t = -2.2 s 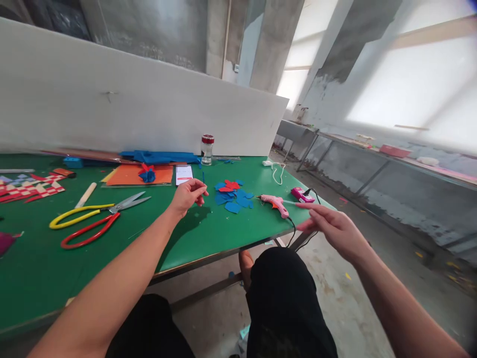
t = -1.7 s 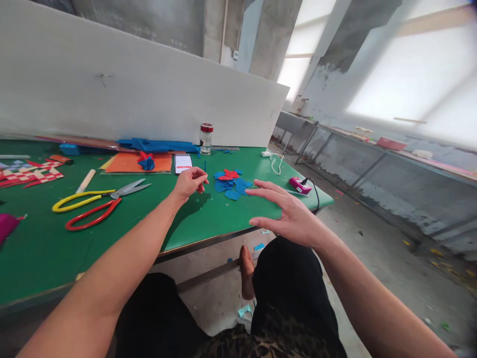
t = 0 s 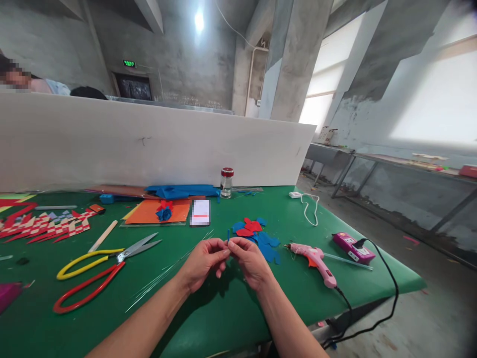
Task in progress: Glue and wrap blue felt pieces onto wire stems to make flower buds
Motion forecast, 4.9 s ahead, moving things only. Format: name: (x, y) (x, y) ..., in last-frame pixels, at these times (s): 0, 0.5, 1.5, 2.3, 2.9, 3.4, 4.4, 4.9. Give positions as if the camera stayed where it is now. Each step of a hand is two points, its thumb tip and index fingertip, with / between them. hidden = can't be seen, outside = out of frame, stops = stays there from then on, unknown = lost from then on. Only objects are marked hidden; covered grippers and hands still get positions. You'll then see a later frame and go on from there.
left hand: (234, 250)/(228, 254) (237, 252)/(231, 256) (229, 244)/(224, 250) (231, 247)/(229, 253) (227, 242)/(231, 242) (228, 245)/(233, 245) (235, 252)/(237, 252) (236, 254)/(238, 253)
right hand: (228, 243)/(228, 246) (229, 244)/(230, 248) (224, 248)/(223, 255) (234, 238)/(232, 244) (235, 239)/(234, 227) (235, 240)/(235, 232) (239, 235)/(234, 237) (236, 238)/(235, 239)

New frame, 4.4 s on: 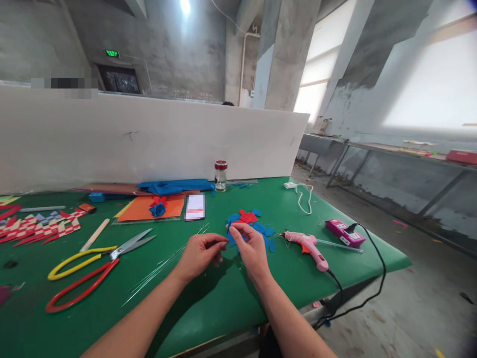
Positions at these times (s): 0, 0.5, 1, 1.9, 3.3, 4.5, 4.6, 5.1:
wire stem with blue felt tip: (227, 235) (227, 236) (227, 237) (227, 237) (213, 233) stops
left hand: (228, 243)/(231, 244) (229, 245)/(232, 245) (230, 244)/(231, 246) (229, 242)/(230, 244) (223, 237)/(216, 243) (220, 234)/(215, 239) stops
right hand: (232, 227)/(227, 229) (229, 230)/(228, 231) (228, 231)/(227, 233) (228, 232)/(227, 234) (217, 254)/(218, 255) (219, 252)/(213, 248) (219, 252)/(213, 249) (217, 248)/(217, 247)

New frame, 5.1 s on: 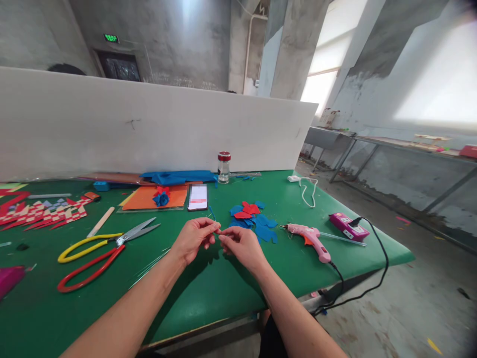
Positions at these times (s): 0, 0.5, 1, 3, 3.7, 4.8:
wire stem with blue felt tip: (215, 221) (216, 222) (216, 221) (217, 236) hidden hidden
left hand: (224, 224)/(219, 228) (225, 227)/(220, 230) (225, 227)/(220, 229) (270, 220)/(273, 225) (267, 222)/(272, 224) (250, 238)/(250, 246)
right hand: (219, 237)/(219, 237) (222, 236)/(220, 240) (219, 234)/(218, 237) (457, 348)/(461, 357) (286, 223)/(277, 234) (256, 236)/(258, 249)

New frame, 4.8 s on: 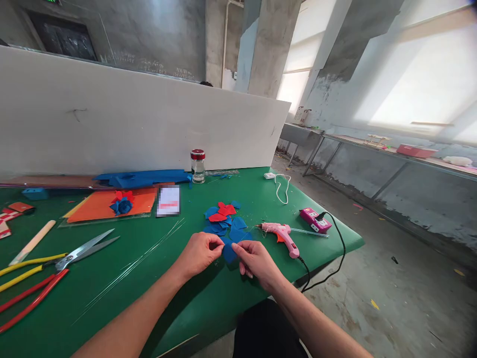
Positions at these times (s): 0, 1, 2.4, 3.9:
left hand: (223, 247)/(224, 255) (226, 245)/(229, 249) (225, 247)/(223, 248) (222, 243)/(222, 244)
right hand: (230, 244)/(232, 257) (227, 242)/(229, 250) (225, 239)/(228, 247) (223, 242)/(222, 246)

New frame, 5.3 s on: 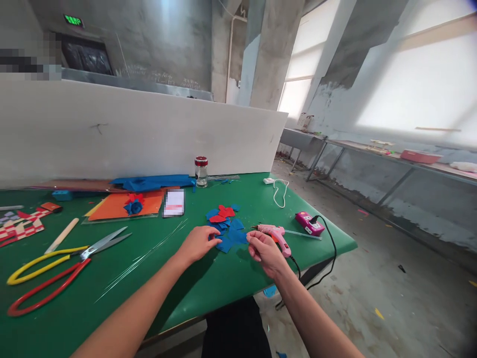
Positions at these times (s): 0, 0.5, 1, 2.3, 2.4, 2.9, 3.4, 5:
small blue felt piece: (224, 245) (205, 258) (210, 271) (205, 271) stops
blue felt petal: (237, 237) (223, 245) stops
left hand: (223, 238)/(219, 239) (209, 251)/(203, 253) (212, 263)/(208, 265) (222, 203)/(221, 210) (222, 202)/(222, 208) (222, 197)/(224, 197) (201, 212)/(200, 206) unknown
right hand: (247, 235)/(247, 239) (270, 274)/(258, 269) (434, 269)/(425, 285) (261, 184)/(260, 186) (253, 190)/(253, 192) (231, 192)/(236, 193) (241, 150)/(246, 150) (248, 257)/(240, 252)

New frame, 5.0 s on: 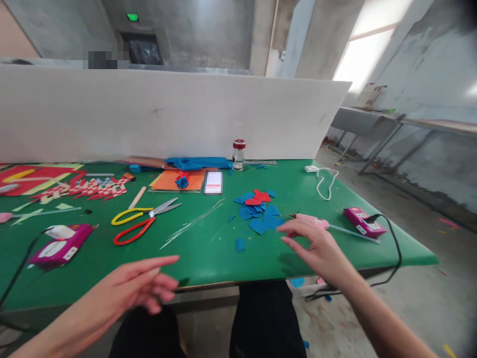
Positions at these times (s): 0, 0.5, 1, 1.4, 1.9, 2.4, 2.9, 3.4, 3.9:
pink hot glue gun: (315, 222) (315, 222) (315, 222) (315, 222) (306, 221) (287, 232) (278, 236) (267, 240) (261, 240)
right hand: (285, 238)/(277, 232) (247, 260)/(241, 246) (252, 243)/(250, 230) (322, 227)/(338, 240) (311, 236)/(312, 237) (286, 246)/(290, 252) (279, 247)/(285, 257) (270, 251)/(269, 253) (263, 251)/(261, 249)

